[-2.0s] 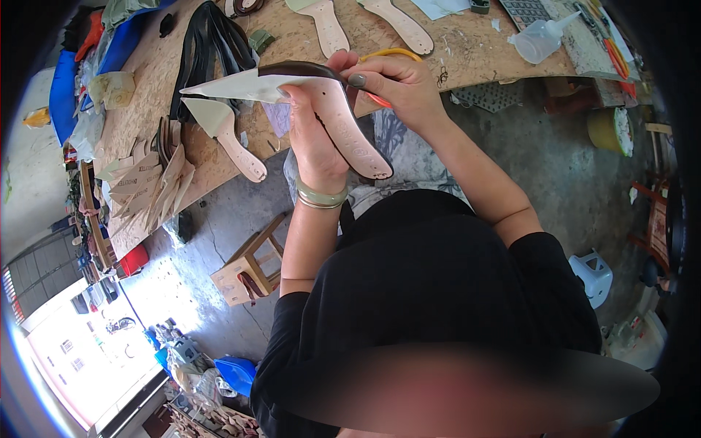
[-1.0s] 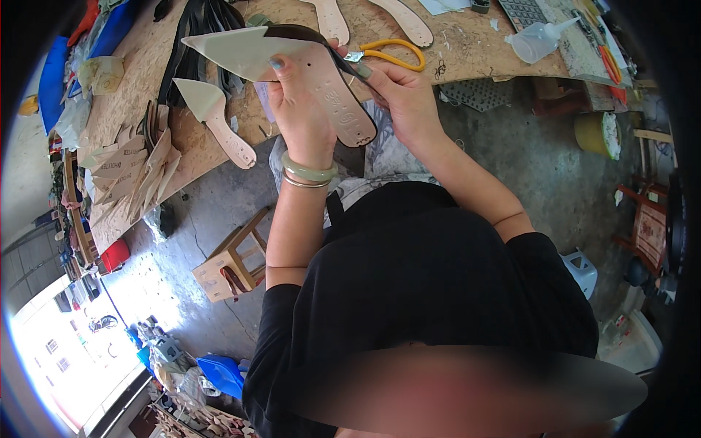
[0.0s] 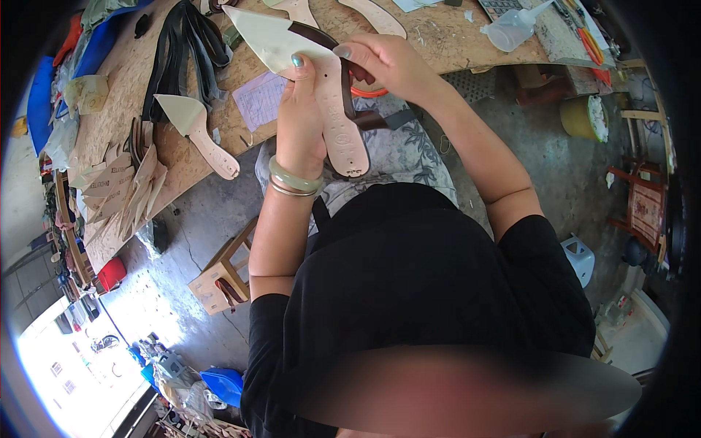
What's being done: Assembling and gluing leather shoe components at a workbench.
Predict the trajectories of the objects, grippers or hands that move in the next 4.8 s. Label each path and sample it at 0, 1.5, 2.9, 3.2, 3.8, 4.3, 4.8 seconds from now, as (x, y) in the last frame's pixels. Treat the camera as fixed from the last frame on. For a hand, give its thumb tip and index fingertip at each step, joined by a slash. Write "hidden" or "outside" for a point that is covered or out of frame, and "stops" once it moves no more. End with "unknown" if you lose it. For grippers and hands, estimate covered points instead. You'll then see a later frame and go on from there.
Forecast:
pointed cream insole with brown edging: (318, 74) (339, 87) (335, 98) (323, 90) (307, 69) (238, 61) (223, 60)
brown leather strip: (367, 116) (388, 139) (395, 143) (394, 150) (394, 114) (325, 66) (318, 67)
left hand: (298, 57)/(328, 58) (333, 73)/(359, 90) (336, 102)/(347, 96) (324, 120)/(349, 81) (337, 78)/(346, 58) (269, 52)/(272, 30) (256, 51)/(253, 26)
right hand: (342, 54)/(347, 64) (338, 63)/(364, 61) (348, 77)/(364, 66) (324, 55)/(341, 37) (300, 32)/(293, 23) (340, 61)/(321, 48) (336, 72)/(326, 64)

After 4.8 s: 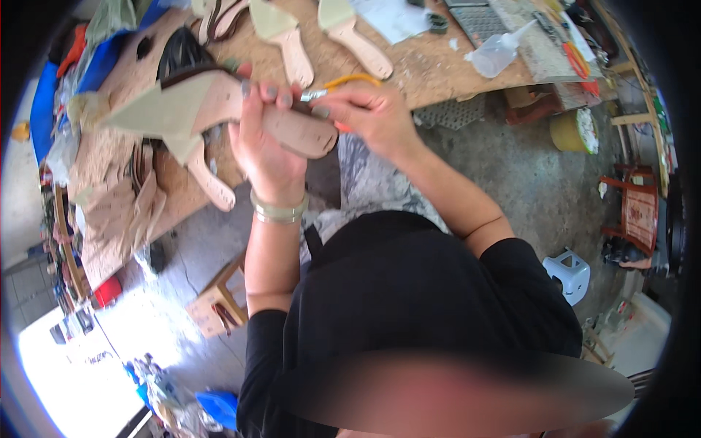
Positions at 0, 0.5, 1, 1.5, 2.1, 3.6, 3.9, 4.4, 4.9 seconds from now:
pointed cream insole with brown edging: (219, 101) (217, 111) (221, 121) (208, 134) (278, 107) (305, 130) (300, 131) (319, 140) (310, 145)
brown leather strip: (307, 107) (305, 116) (308, 132) (307, 142) (361, 99) (312, 74) (300, 103) (331, 104) (308, 120)
left hand: (249, 93)/(247, 66) (239, 100)/(245, 74) (247, 109)/(247, 79) (233, 120)/(230, 91) (354, 154)/(341, 135) (269, 83)/(287, 66) (258, 88)/(278, 69) (300, 87)/(306, 77) (273, 93)/(268, 73)
right hand: (323, 112)/(314, 104) (324, 126)/(318, 118) (318, 137)/(311, 129) (322, 150)/(312, 138) (380, 110)/(376, 98) (329, 73)/(319, 64) (315, 111)/(313, 100) (313, 117)/(308, 106) (332, 131)/(328, 120)

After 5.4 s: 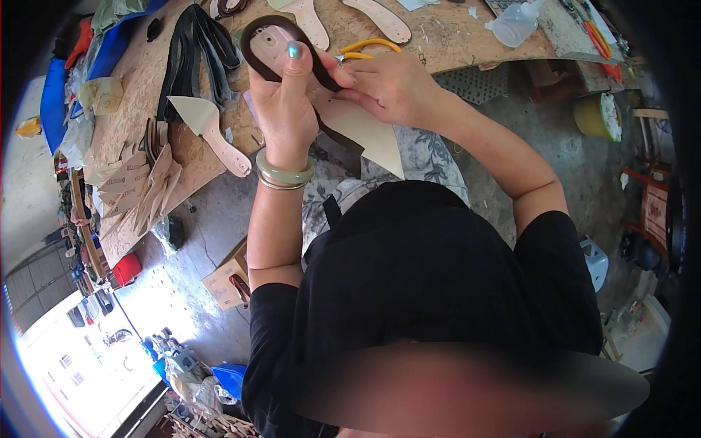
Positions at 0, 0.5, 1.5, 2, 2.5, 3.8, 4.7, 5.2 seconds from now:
pointed cream insole with brown edging: (326, 104) (313, 92) (281, 81) (279, 82) (280, 80) (299, 91) (277, 93) (222, 165)
brown leather strip: (329, 79) (341, 83) (344, 65) (340, 73) (344, 69) (384, 107) (400, 91) (354, 62)
left hand: (299, 49)/(299, 35) (323, 74)/(324, 61) (288, 65)/(291, 60) (286, 66)/(285, 59) (284, 60)/(288, 56) (312, 119)/(322, 85) (303, 102)/(318, 88) (231, 151)/(232, 125)
right hand: (341, 98)/(337, 85) (330, 88)/(325, 77) (362, 57)/(356, 51) (355, 78)/(349, 73) (357, 76)/(352, 74) (320, 89)/(324, 90) (427, 77)/(414, 70) (445, 8)/(440, 4)

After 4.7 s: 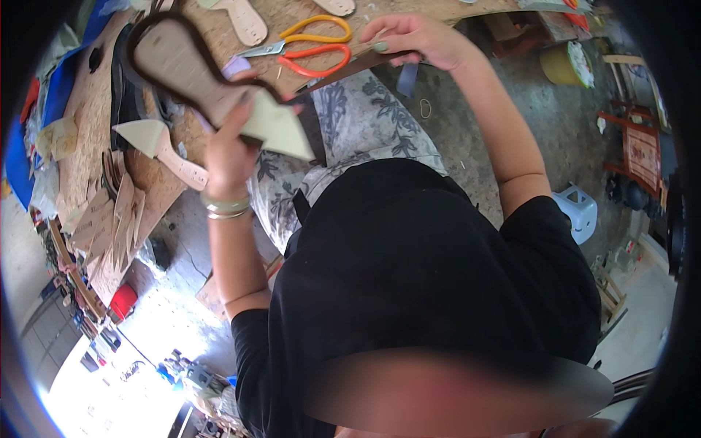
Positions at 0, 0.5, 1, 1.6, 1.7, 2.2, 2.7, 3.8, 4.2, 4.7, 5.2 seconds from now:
pointed cream insole with brown edging: (219, 96) (178, 186) (198, 127) (168, 45) (173, 43) (189, 81) (251, 134) (272, 139) (279, 143) (283, 147) (302, 152)
brown leather strip: (353, 66) (301, 46) (335, 28) (326, 5) (333, 6) (331, 16) (331, 20) (333, 22) (333, 21) (334, 20) (329, 23)
scissors with orange and yellow handles: (301, 47) (301, 47) (301, 47) (300, 43) (306, 47) (341, 90) (373, 112) (355, 116) (353, 117) (353, 120) (344, 121)
left hand: (247, 100)/(261, 80) (183, 170)/(180, 142) (216, 114)/(215, 91) (196, 38)/(213, 19) (205, 33)/(223, 14) (223, 49)/(216, 26) (245, 79)/(233, 67) (253, 98)/(237, 82) (258, 100)/(238, 85) (263, 100)/(239, 85) (273, 100)/(248, 84)
right hand: (379, 46)/(364, 42) outside outside (328, 59)/(312, 35) (327, 59)/(312, 34) (370, 109)/(344, 69) (377, 160)/(356, 100) (355, 160)/(342, 104) (356, 161)/(343, 105) (356, 163)/(343, 103) (351, 164)/(340, 104)

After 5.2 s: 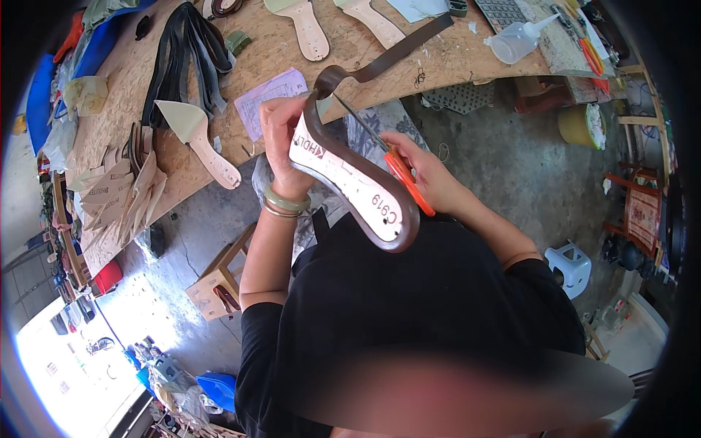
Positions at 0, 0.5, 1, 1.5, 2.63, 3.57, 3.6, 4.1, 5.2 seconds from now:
pointed cream insole with brown edging: (342, 175) (354, 173) (315, 174) (295, 171) (196, 177) (260, 121) (263, 120) (325, 93) (381, 89)
scissors with orange and yellow handles: (391, 157) (382, 145) (380, 148) (376, 145) (264, 91) (262, 97) stops
left hand: (324, 120)/(307, 99) (328, 133)/(318, 109) (311, 129)/(303, 106) (302, 126)/(296, 107) (212, 158)/(214, 134) (282, 115)/(281, 97) (286, 114)/(285, 97) (272, 113)/(306, 59) (345, 43)/(401, 77)
right hand: (381, 195)/(380, 137) (375, 177)/(374, 131) (374, 172)/(369, 133) (368, 168)/(363, 130) (276, 91)/(283, 85) (310, 110)/(310, 116) (315, 110)/(314, 119) (369, 116)/(355, 132) outside/(350, 8)

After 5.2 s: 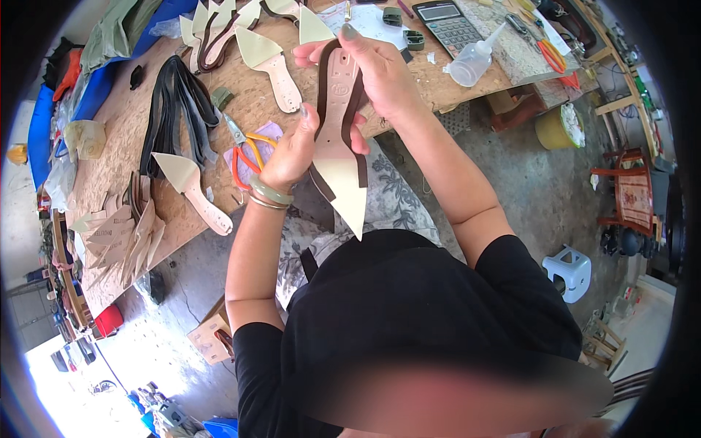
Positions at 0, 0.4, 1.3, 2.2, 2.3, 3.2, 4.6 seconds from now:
pointed cream insole with brown edging: (337, 137) (340, 146) (539, 57) (520, 42) stops
brown leather strip: (406, 56) (406, 56) (406, 56) (356, 105) (355, 106) (429, 45) (500, 175)
plain pointed cream insole: (314, 27) (314, 27) (314, 27) (314, 27) (314, 27) (397, 45) (342, 79)
left hand: (306, 99)/(362, 120) (315, 115)/(360, 139) (322, 162)/(354, 158) (299, 159)/(290, 155) (298, 158)/(291, 155) (344, 114)/(331, 83) (353, 108)/(344, 97)
right hand: (340, 36)/(311, 64) (368, 52)/(319, 57) (561, 94)/(561, 94) (457, 89)/(455, 77) (386, 112)/(379, 98) (424, 16)/(415, 11) (475, 157)/(470, 151)

